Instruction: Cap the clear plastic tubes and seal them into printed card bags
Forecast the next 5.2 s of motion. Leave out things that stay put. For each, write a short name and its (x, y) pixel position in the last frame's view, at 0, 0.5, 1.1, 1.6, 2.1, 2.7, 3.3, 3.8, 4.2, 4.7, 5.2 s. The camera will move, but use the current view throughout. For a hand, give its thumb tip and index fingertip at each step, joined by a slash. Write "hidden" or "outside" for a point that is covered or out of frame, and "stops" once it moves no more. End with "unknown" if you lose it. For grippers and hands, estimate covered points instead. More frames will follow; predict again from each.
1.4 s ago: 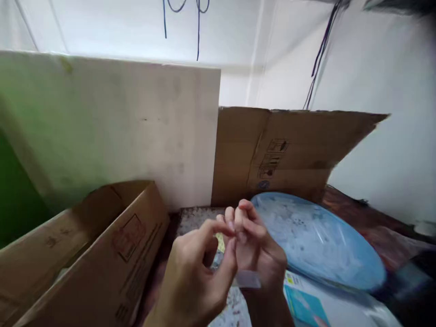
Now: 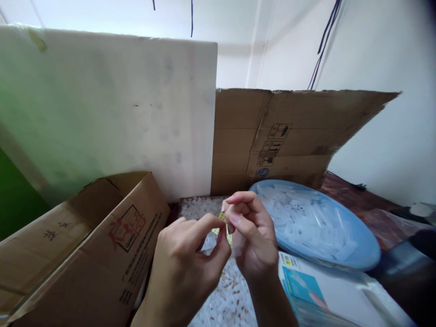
clear plastic tube: (230, 254) (231, 253) (232, 250) (233, 248) (196, 227) (191, 214) (182, 228) (182, 214) (159, 218) (149, 231) (162, 230)
left hand: (219, 230)/(226, 238) (219, 227)/(227, 224) (216, 226)/(222, 235) (218, 228)/(225, 231) (172, 194)/(184, 196) (158, 192)/(167, 189) (125, 205)/(137, 201) (177, 205)/(166, 197) (159, 202)/(149, 192) (154, 207)/(143, 194) (159, 198)/(163, 200)
right hand: (232, 211)/(232, 203) (230, 213)/(230, 204) (227, 213)/(225, 204) (245, 206)/(244, 194) (203, 226)/(199, 221) (203, 213)/(199, 211) (190, 228)/(190, 234) (191, 226)/(185, 202) (199, 238)/(204, 205) (195, 219)/(199, 191) (191, 234)/(192, 199)

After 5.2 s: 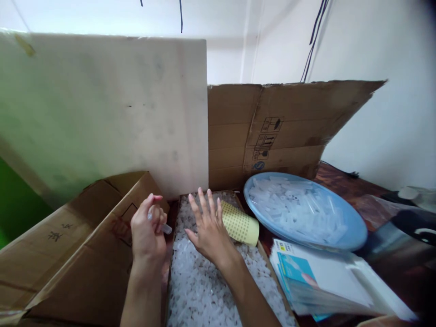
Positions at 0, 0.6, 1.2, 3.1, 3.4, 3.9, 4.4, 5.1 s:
clear plastic tube: (161, 224) (178, 224) (173, 217) (245, 184) (264, 178) (250, 181) (213, 187) (200, 191)
printed card bag: (320, 270) (320, 270) (320, 270) hidden (221, 205) (206, 194) (204, 189) (205, 186)
white adhesive backing strip: hidden hidden hidden hidden hidden (243, 192) (246, 178) (245, 174)
left hand: (156, 195)/(160, 196) (156, 196)/(164, 198) (171, 192)/(191, 196) unknown
right hand: (190, 228)/(189, 195) (176, 227)/(175, 224) (184, 219)/(178, 221) (246, 183)/(242, 176) (267, 179)/(272, 163) (260, 178)/(271, 182) (234, 193)/(224, 184) (223, 203)/(208, 180)

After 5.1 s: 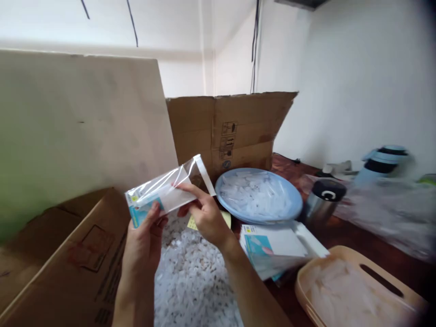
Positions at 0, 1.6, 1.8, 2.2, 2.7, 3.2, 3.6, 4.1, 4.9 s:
clear plastic tube: (167, 197) (225, 266) (217, 302) (202, 313) (188, 322) outside hidden hidden hidden
clear plastic tube: hidden (371, 279) (353, 278) (244, 290) outside outside hidden hidden hidden
printed card bag: (166, 192) hidden hidden outside outside outside outside outside outside
white adhesive backing strip: (205, 175) (347, 295) (304, 292) (232, 281) (236, 290) (232, 290) (209, 273) (197, 316) outside
left hand: (160, 201)/(154, 197) (188, 287)/(201, 282) (190, 319)/(199, 310) outside/(169, 318) outside/(170, 324) outside/(163, 324) outside outside outside
right hand: (189, 204)/(172, 186) (366, 282)/(374, 257) (365, 292)/(385, 260) (255, 294)/(263, 276) (225, 322)/(211, 309) (223, 324)/(218, 292) (236, 297)/(217, 299) outside/(213, 313) outside

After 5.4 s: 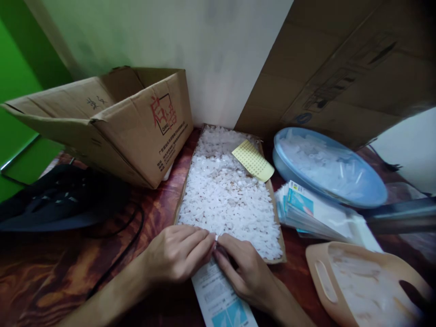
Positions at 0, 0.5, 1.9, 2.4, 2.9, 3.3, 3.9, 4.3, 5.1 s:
printed card bag: (221, 292) (225, 296) (240, 287) (237, 278) (237, 272) (245, 254) (253, 235) (242, 227) (225, 253)
white adhesive backing strip: (216, 238) hidden (78, 94) hidden hidden hidden hidden hidden hidden
left hand: (212, 247)/(216, 238) (207, 236)/(210, 240) (86, 78)/(75, 80) (101, 95)/(78, 107) (113, 86)/(122, 105) (248, 276)/(244, 231) (230, 234)/(260, 219) (214, 242)/(229, 255) (204, 286)/(209, 290)
right hand: (216, 253)/(216, 260) (215, 252)/(206, 250) (244, 241)/(232, 249) (244, 231)/(232, 236) (245, 231)/(233, 236) (271, 220)/(255, 217) (278, 236)/(287, 215) (274, 250)/(279, 262) (249, 293)/(251, 300)

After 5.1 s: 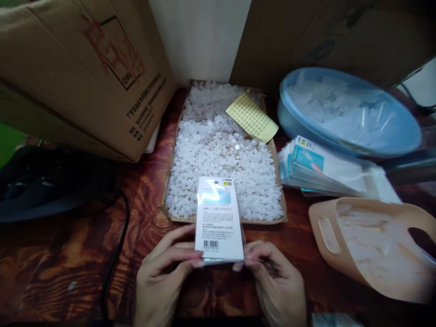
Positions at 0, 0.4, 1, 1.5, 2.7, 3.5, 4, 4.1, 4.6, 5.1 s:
left hand: (197, 252)/(201, 256) (196, 244)/(200, 253) (196, 239)/(199, 253) (195, 241)/(197, 255) (196, 238)/(195, 261) (204, 239)/(200, 263) (201, 235)/(196, 263) (198, 234)/(195, 265) (185, 229)/(192, 243) (215, 240)/(207, 248)
right hand: (245, 254)/(247, 260) (244, 248)/(243, 257) (243, 244)/(241, 258) (241, 241)/(241, 257) (240, 239)/(242, 263) (242, 240)/(244, 269) (243, 241)/(244, 269) (242, 242)/(245, 269) (245, 240)/(246, 269) (250, 251)/(248, 273)

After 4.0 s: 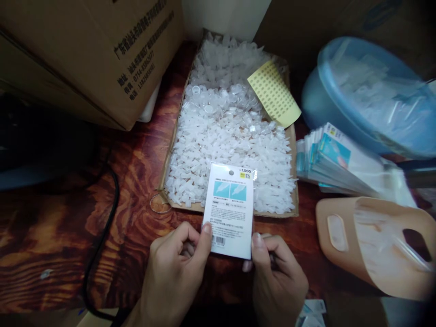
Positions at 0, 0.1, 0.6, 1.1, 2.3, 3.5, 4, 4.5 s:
printed card bag: (230, 211) (229, 212) (233, 210) (237, 215) (248, 253) hidden hidden hidden
left hand: (207, 226)/(200, 256) (204, 225)/(198, 258) (190, 219)/(195, 233) (229, 236)/(215, 242) (209, 274)/(209, 233) unknown
right hand: (254, 235)/(252, 264) (253, 236)/(252, 264) (258, 235)/(254, 264) (267, 250)/(258, 271) (282, 247)/(256, 234) unknown

